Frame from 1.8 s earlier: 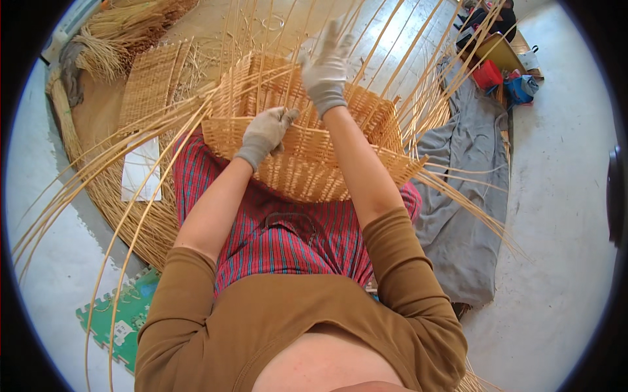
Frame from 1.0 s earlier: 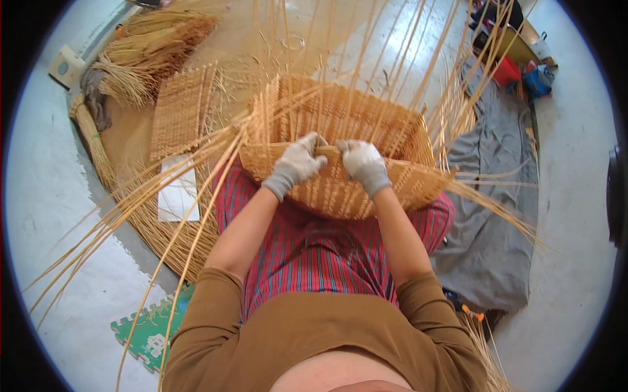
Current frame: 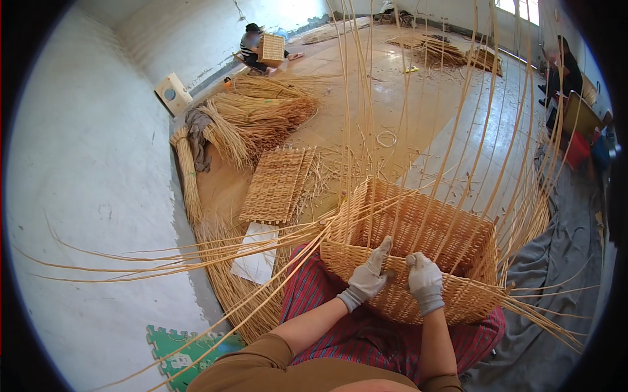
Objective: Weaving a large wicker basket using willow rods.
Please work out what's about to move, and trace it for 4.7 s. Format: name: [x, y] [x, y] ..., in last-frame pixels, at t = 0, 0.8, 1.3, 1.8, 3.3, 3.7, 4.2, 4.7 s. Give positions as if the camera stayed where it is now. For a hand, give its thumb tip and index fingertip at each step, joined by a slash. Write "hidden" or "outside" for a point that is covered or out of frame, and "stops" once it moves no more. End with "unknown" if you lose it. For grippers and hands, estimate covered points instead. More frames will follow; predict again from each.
left hand: [392, 273]/[389, 239] [392, 272]/[390, 236] [393, 271]/[388, 234] [395, 269]/[392, 235] [393, 269]/[393, 237] [440, 261]/[440, 243] [446, 262]/[436, 269] [472, 268]/[470, 264]
right hand: [410, 256]/[413, 262] [409, 254]/[414, 263] [411, 252]/[416, 260] [417, 251]/[419, 258] [412, 256]/[414, 256] [437, 287]/[441, 276] [484, 245]/[495, 222] [512, 278]/[513, 273]

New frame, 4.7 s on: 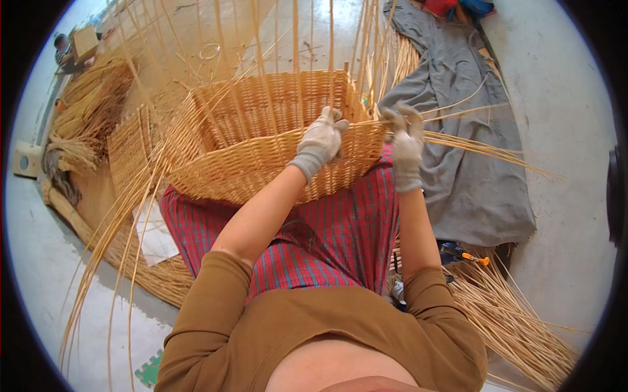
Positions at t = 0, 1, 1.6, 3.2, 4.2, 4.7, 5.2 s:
large rectangular wicker basket with protruding willow rods: [275, 139] [267, 138] [270, 135] [245, 157] [270, 135] stops
left hand: [341, 119]/[338, 116] [278, 208]/[267, 183] [289, 209]/[289, 201] [266, 225]/[265, 216] [282, 233]/[280, 226] [279, 232]/[279, 227] [287, 228]/[289, 221]
right hand: [394, 112]/[393, 106] [421, 62]/[408, 28] unknown

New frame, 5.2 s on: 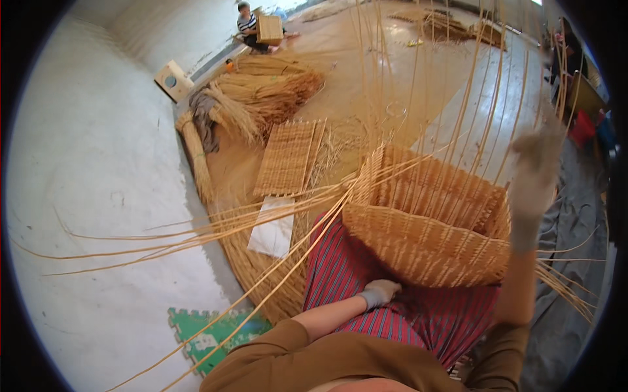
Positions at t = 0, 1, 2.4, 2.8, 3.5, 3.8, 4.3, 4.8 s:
left hand: [394, 297]/[398, 293] [397, 295]/[400, 288] [402, 298]/[406, 293] [404, 297]/[408, 292] [403, 295]/[402, 290] [402, 299]/[401, 293] [333, 207]/[333, 204] [335, 213]/[341, 193]
right hand: [521, 140]/[528, 114] [439, 125]/[418, 81] unknown

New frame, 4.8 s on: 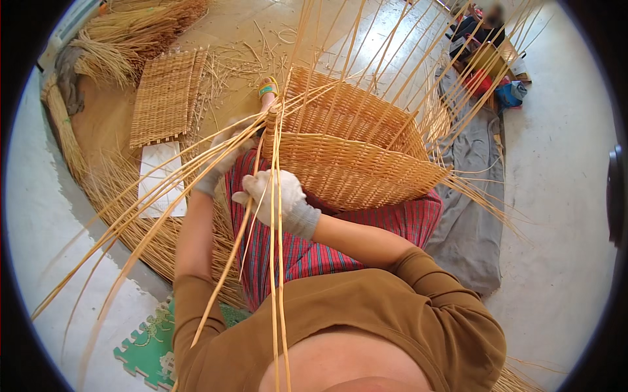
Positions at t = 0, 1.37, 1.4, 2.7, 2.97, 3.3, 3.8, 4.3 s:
large rectangular wicker basket with protruding willow rods: [351, 143] [350, 140] [350, 141] [340, 145] [340, 145] [336, 144] [363, 143] [339, 143]
left hand: [253, 145]/[254, 120] [280, 123]/[264, 96] [279, 123]/[262, 97] [365, 136]/[354, 144] [378, 137]/[373, 125] [397, 149]/[389, 154] [416, 177]/[430, 160] [348, 182]/[352, 173]
right hand: [240, 198]/[253, 191] [361, 130]/[367, 123] [361, 136]/[365, 129] [416, 144]/[432, 134] [419, 159]/[420, 153] [427, 125]/[432, 113] [461, 149]/[461, 143] [429, 184]/[431, 177]

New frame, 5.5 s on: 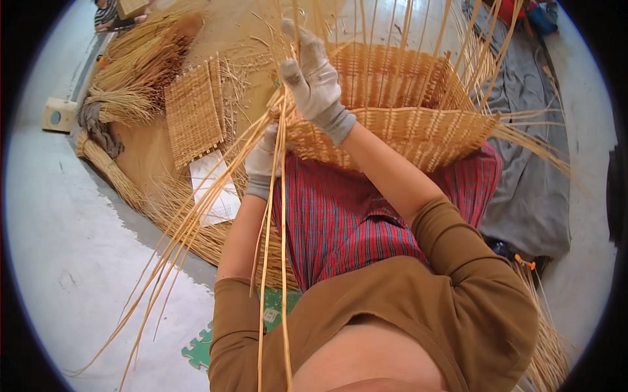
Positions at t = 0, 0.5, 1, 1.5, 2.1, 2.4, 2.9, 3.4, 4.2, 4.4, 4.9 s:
large rectangular wicker basket with protruding willow rods: [388, 112] [376, 112] [378, 114] [370, 109] [379, 108] [379, 106] [376, 109] [376, 109] [381, 110] stops
left hand: [285, 139]/[281, 134] [301, 142]/[300, 128] [323, 112]/[324, 110] [317, 133]/[316, 122] [381, 207]/[385, 195] [379, 202]/[379, 190] [369, 204]/[367, 202] [370, 204]/[367, 203] [377, 142]/[374, 120] [368, 141]/[369, 108] [396, 128]/[415, 106]
right hand: [288, 55]/[281, 42] [385, 110]/[376, 111] [387, 86]/[386, 69] [323, 125]/[320, 122] [346, 131]/[338, 108] [354, 144]/[346, 122] [364, 182]/[360, 179] [364, 183]/[361, 182] [398, 171]/[393, 163] [414, 119]/[424, 100] [449, 108]/[452, 93]

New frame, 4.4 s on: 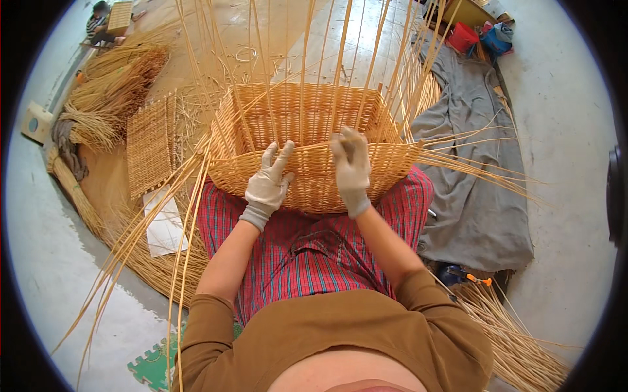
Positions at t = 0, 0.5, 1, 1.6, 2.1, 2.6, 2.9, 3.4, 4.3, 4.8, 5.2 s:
large rectangular wicker basket with protruding willow rods: [312, 147] [312, 144] [301, 144] [299, 142] [298, 140] [304, 136] [306, 135] [311, 139] [316, 136] stops
left hand: [290, 171]/[286, 139] [312, 157]/[327, 134] [367, 163]/[384, 130] [352, 180]/[356, 159] [378, 128]/[368, 121] [360, 153]/[373, 124] [347, 164]/[351, 133] [206, 161]/[196, 154] [220, 158]/[220, 132] [239, 146]/[223, 131] [231, 141]/[213, 129]
right hand: [328, 146]/[338, 128] [368, 133]/[370, 119] [405, 115]/[410, 101] [356, 114]/[381, 62] [382, 146]/[382, 133] [391, 146]/[403, 121] [388, 150]/[400, 122] [401, 147]/[414, 122] [256, 197]/[253, 200] [278, 107]/[273, 101] [309, 130]/[317, 113]

